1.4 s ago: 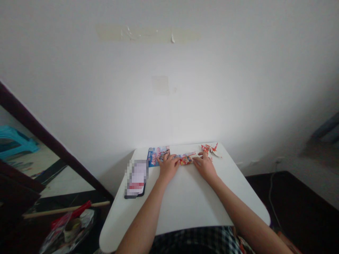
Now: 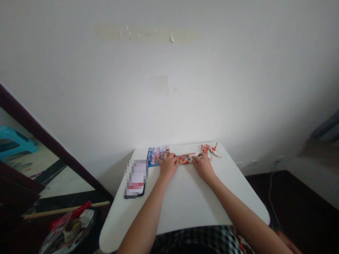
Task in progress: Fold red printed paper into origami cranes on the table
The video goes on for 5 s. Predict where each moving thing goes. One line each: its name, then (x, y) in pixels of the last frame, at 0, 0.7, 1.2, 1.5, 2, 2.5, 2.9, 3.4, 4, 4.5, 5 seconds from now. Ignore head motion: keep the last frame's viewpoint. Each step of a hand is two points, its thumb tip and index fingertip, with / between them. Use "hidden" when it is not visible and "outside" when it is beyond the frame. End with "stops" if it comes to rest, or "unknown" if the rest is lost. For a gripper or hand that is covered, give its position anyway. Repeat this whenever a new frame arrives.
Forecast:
left hand: (178, 160)/(180, 158) (178, 160)/(180, 158) (178, 161)/(181, 158) (182, 160)/(181, 159) (182, 161)/(184, 157) (185, 162)/(183, 157) (186, 163)/(183, 157) (182, 163)/(182, 156) (176, 164)/(178, 157) stops
right hand: (193, 160)/(192, 158) (193, 160)/(191, 158) (193, 160)/(191, 159) (193, 160)/(192, 160) (193, 161)/(192, 159) (192, 161)/(192, 159) (188, 162)/(193, 159) (192, 161)/(193, 157) (194, 162)/(192, 157) (199, 162)/(192, 157) (201, 162)/(193, 157)

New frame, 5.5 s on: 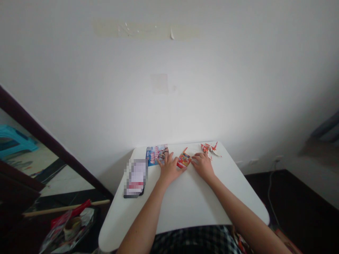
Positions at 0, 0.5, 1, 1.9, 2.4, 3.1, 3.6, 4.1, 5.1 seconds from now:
red printed paper: (184, 160) (186, 165) stops
right hand: (192, 161)/(192, 158) (191, 162)/(188, 159) (192, 163)/(191, 164) (190, 159)/(188, 160) (188, 153)/(187, 154) (189, 156)/(187, 155) (190, 164)/(188, 161) (193, 170)/(188, 165) (194, 171)/(193, 171)

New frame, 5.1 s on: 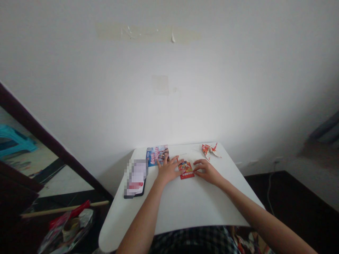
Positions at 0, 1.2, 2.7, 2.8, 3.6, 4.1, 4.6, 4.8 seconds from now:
red printed paper: (186, 167) (186, 168) (186, 167) (186, 167) (186, 168) (185, 166) (182, 161) (183, 160)
left hand: (184, 170)/(183, 160) (184, 170)/(183, 161) (184, 170)/(183, 160) (184, 169)/(183, 160) (184, 170)/(184, 160) (183, 169)/(184, 158) (180, 164)/(180, 160) (179, 163)/(179, 159)
right hand: (194, 172)/(193, 172) (189, 156)/(188, 157) (191, 165)/(191, 167) (192, 167)/(192, 168) (195, 175)/(195, 177) (193, 175)/(187, 167) (188, 165)/(183, 163) (189, 166)/(185, 163)

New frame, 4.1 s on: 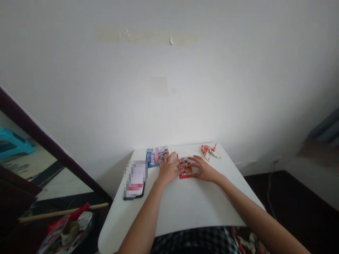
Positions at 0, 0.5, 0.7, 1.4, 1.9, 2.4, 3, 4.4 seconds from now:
red printed paper: (185, 167) (182, 162) (182, 161) (183, 163) stops
left hand: (182, 170)/(183, 158) (180, 165)/(180, 161) (178, 164)/(179, 160) (178, 165)/(179, 160) (182, 167)/(183, 162) (182, 166)/(183, 163) (181, 165)/(182, 164) (184, 171)/(183, 165)
right hand: (193, 176)/(187, 168) (188, 166)/(183, 164) (189, 166)/(185, 164) (189, 168)/(186, 163) (188, 169)/(186, 164) (189, 169)/(187, 165) (192, 168)/(189, 166) (189, 164)/(191, 161)

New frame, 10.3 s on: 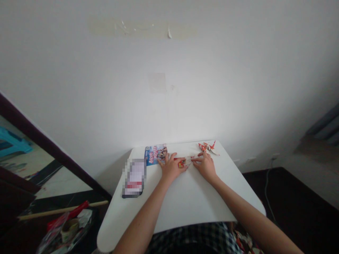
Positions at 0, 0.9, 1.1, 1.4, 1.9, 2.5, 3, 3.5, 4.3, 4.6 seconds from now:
right hand: (195, 162)/(192, 160) (199, 157)/(195, 157) (199, 157)/(196, 156) (197, 156)/(196, 158) (195, 157)/(196, 156) (193, 159)/(192, 158) (192, 163)/(191, 158) (189, 167)/(190, 160) (193, 163)/(191, 163) (191, 167)/(189, 166)

